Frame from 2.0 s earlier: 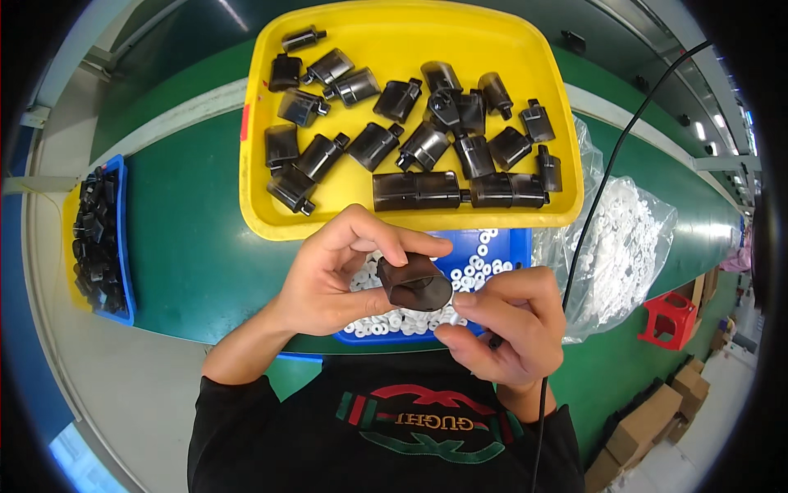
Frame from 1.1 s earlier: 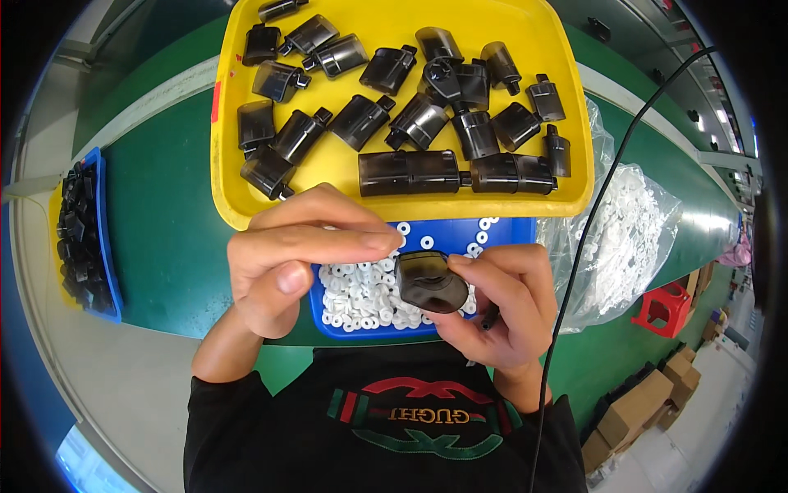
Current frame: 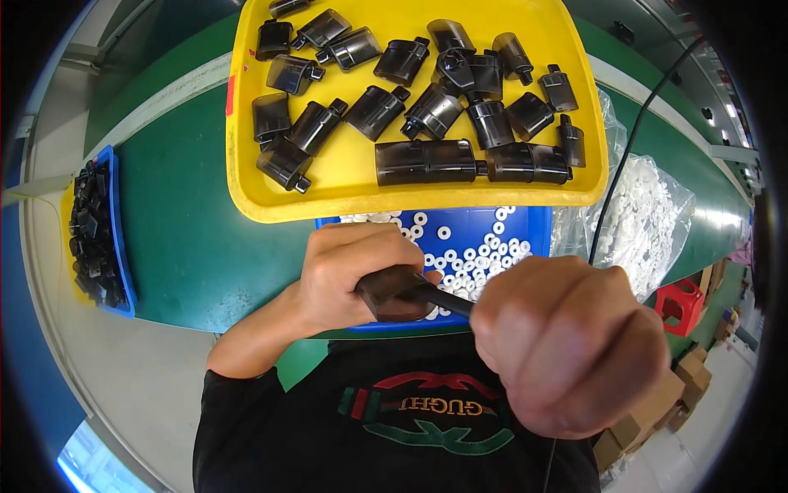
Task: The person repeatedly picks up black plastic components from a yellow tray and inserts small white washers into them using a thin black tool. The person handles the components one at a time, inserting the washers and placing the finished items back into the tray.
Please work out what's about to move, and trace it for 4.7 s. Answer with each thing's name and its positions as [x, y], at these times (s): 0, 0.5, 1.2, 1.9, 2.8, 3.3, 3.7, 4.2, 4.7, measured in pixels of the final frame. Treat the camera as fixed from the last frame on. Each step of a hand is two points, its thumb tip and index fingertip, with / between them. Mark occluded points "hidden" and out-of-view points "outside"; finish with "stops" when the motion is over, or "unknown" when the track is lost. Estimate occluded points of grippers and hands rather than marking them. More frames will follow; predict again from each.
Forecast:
black plastic shell: [395, 293] [395, 291] [388, 302] [390, 310] [386, 295] [378, 276] [369, 285] outside outside
thin black rod tool: [448, 301] [439, 289] [449, 299] hidden [431, 298] [485, 333] [516, 279] [530, 251] [516, 246]
left hand: [418, 300]/[417, 269] [415, 299]/[411, 268] [419, 311]/[404, 277] [423, 310]/[405, 277] [420, 303]/[403, 266] [402, 274]/[386, 258] [388, 267]/[371, 260] outside outside
right hand: [512, 430]/[562, 418] [457, 402]/[520, 401] [488, 388]/[508, 389] [457, 356]/[490, 358] [457, 401]/[492, 371] [523, 382]/[541, 372] [507, 262]/[505, 261] [451, 245]/[450, 211] [435, 255]/[441, 254]

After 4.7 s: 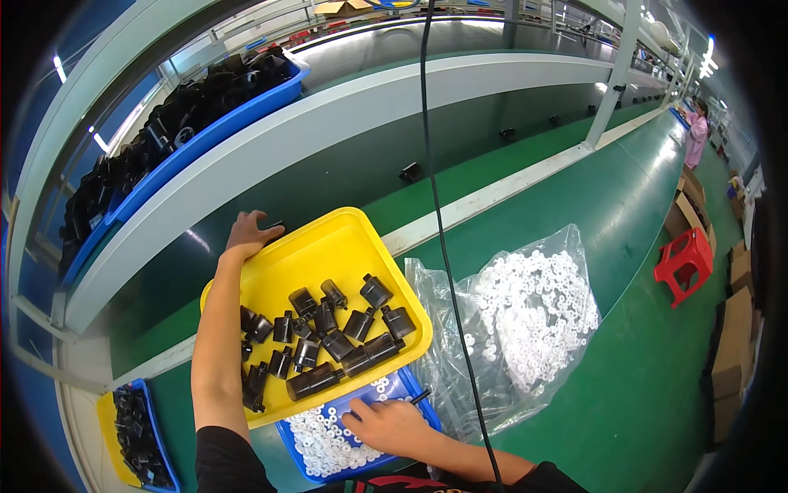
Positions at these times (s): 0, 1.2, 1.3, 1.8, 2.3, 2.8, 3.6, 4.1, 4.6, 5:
black plastic shell: [270, 227] [273, 260] stops
black plastic shell: [245, 318] [256, 400] [271, 392] [297, 421] [309, 434] [306, 437] [314, 438] [320, 436] [296, 434] [270, 424]
thin black rod tool: [420, 397] [418, 396] [425, 393] [350, 458] [339, 450] [341, 452] [273, 437] [272, 439] [286, 445] [349, 420]
small white washer: hidden hidden hidden [327, 450] [317, 443] [307, 437] [318, 437] [306, 435] [295, 434] hidden
left hand: [278, 230]/[264, 218] [275, 402]/[265, 382] [280, 401]/[270, 380] [309, 432]/[299, 409] [324, 445]/[308, 421] [320, 450]/[303, 422] [336, 443]/[317, 425] [335, 443]/[315, 423] [314, 437]/[295, 423] [295, 418]/[280, 408]
right hand: [360, 425]/[363, 423] [357, 430]/[360, 425] [362, 425]/[366, 421] [322, 464]/[315, 445] [320, 457]/[301, 428] [330, 453]/[297, 429] [281, 465]/[305, 473] [278, 460]/[304, 467] [290, 464]/[306, 465] [381, 415]/[370, 413]

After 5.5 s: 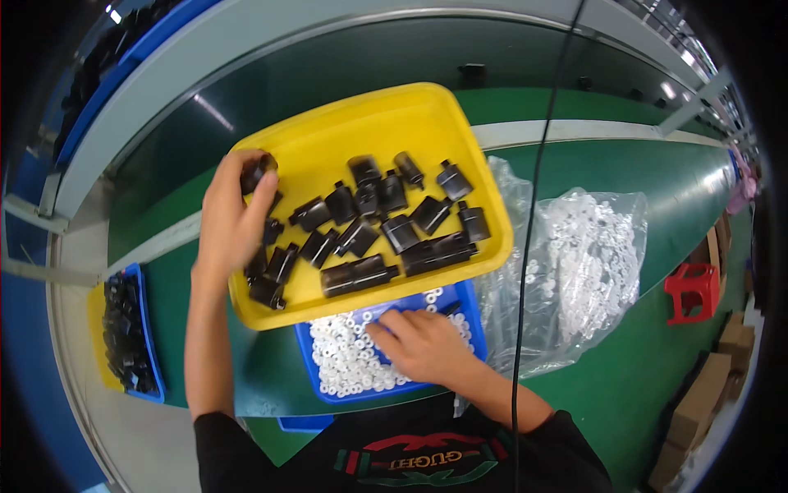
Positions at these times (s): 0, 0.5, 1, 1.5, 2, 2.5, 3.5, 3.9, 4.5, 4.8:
black plastic shell: [256, 171] [294, 100] [322, 101] [322, 101] [322, 101] hidden hidden hidden hidden hidden
black plastic shell: hidden hidden hidden [256, 164] [316, 300] [343, 340] [350, 368] [378, 368] [372, 375] [364, 374]
thin black rod tool: [449, 309] [436, 305] [441, 309] [448, 307] [405, 348] [438, 359] [402, 386] [434, 385] [420, 392] [417, 395]
small white washer: hidden hidden hidden hidden [379, 323] [396, 351] [359, 363] [379, 364] hidden hidden
left hand: [274, 177]/[259, 156] [304, 117]/[293, 107] [265, 153]/[257, 141] [258, 175]/[256, 150] [321, 328]/[311, 275] [344, 362]/[312, 326] [378, 397]/[383, 336] [378, 398]/[384, 317] [382, 398]/[396, 341] [379, 387]/[385, 354]
right hand: [391, 344]/[378, 331] [376, 348]/[374, 338] [382, 342]/[379, 333] [381, 334]/[382, 329] [395, 335]/[385, 325] [381, 369]/[379, 338] [369, 381]/[350, 347] [391, 384]/[380, 347] [386, 390]/[365, 359] [385, 391]/[365, 359]

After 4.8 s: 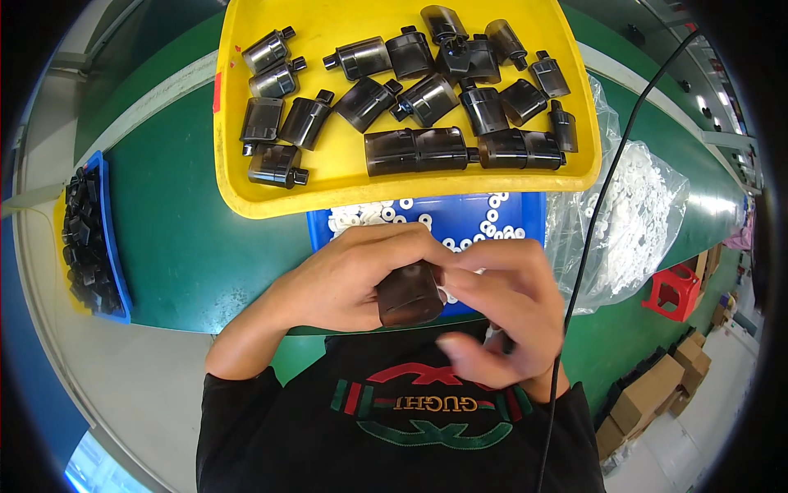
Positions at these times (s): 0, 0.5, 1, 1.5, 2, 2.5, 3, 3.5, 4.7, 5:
black plastic shell: [409, 295] [403, 288] [407, 292] [410, 290] [406, 288] [408, 285] [408, 285] [399, 292] [316, 317] [389, 282]
thin black rod tool: [506, 341] [446, 305] [421, 299] [431, 302] [420, 297] [420, 292] [421, 289] hidden [535, 264] [551, 237]
left hand: [423, 313]/[444, 270] [417, 309]/[414, 282] [418, 321]/[420, 284] [419, 318]/[419, 283] [421, 314]/[421, 281] [419, 308]/[423, 276] [419, 306]/[420, 275] [422, 314]/[412, 286] [343, 292]/[329, 280] [352, 348]/[333, 236]
right hand: [449, 327]/[442, 282] [564, 415]/[576, 407] [458, 373]/[490, 377] [463, 382]/[515, 387] [456, 371]/[491, 374] [448, 383]/[487, 369] [465, 364]/[481, 372] [441, 369]/[482, 350] [540, 354]/[550, 352] [492, 319]/[514, 316]

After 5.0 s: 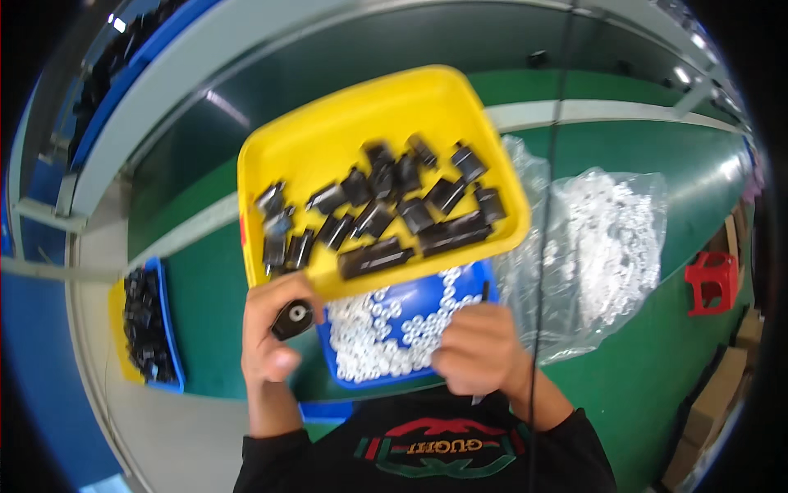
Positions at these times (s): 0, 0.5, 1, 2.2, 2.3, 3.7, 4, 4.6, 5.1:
black plastic shell: [292, 318] [257, 158] [308, 75] [441, 63] stops
black plastic shell: [270, 197] [270, 197] [270, 197] [277, 190] [265, 187] [363, 342] [367, 369] [367, 368] [363, 374]
thin black rod tool: [485, 293] [483, 288] [481, 288] [483, 283] [485, 285] [419, 357] [419, 373] [427, 385] [423, 391]
left hand: [297, 358]/[312, 317] [289, 179]/[268, 155] [317, 101]/[301, 87] [288, 198]/[278, 175] [286, 194]/[273, 171] [361, 364]/[372, 306] [358, 387]/[380, 317] [283, 302]/[302, 291] [278, 312]/[302, 317]
right hand: [449, 368]/[461, 362] [423, 321]/[415, 309] [419, 321]/[417, 310] [413, 318]/[420, 315] [417, 316]/[421, 314] [370, 370]/[369, 340] [375, 394]/[358, 345] [374, 388]/[365, 353] [369, 401]/[363, 361]

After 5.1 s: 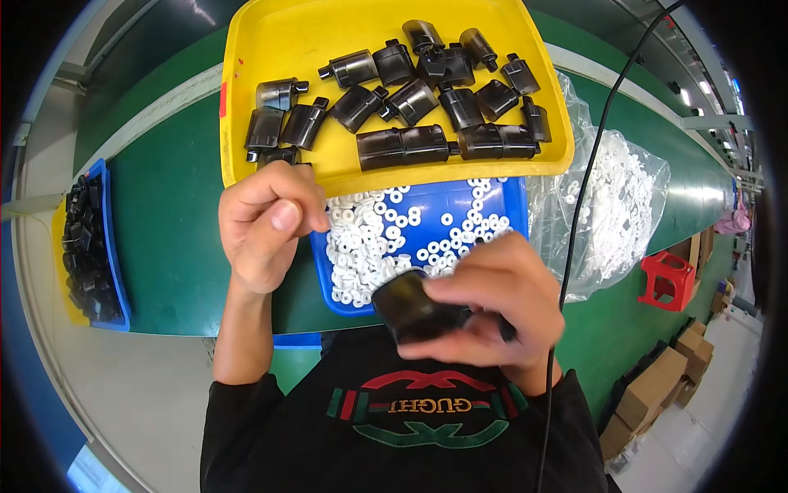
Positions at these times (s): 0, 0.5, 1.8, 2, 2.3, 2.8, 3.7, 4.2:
black plastic shell: [419, 307] [419, 307] [371, 261] [373, 260] [370, 260] [371, 266] [379, 267] [370, 268]
thin black rod tool: [506, 330] [503, 342] [505, 267] [505, 250] [537, 288] [514, 278] [519, 286] [488, 298]
left hand: [286, 208]/[311, 219] [326, 232]/[328, 234] [392, 279]/[399, 253] [401, 274]/[399, 255] [405, 274]/[396, 258] [403, 273]/[398, 260] [405, 281]/[397, 254] [402, 277]/[391, 249]
right hand: [410, 343]/[432, 288] [408, 336]/[432, 292] [465, 268]/[425, 272] [431, 382]/[409, 408] outside [471, 459]/[465, 458] [436, 259]/[462, 314] [417, 276]/[429, 307]

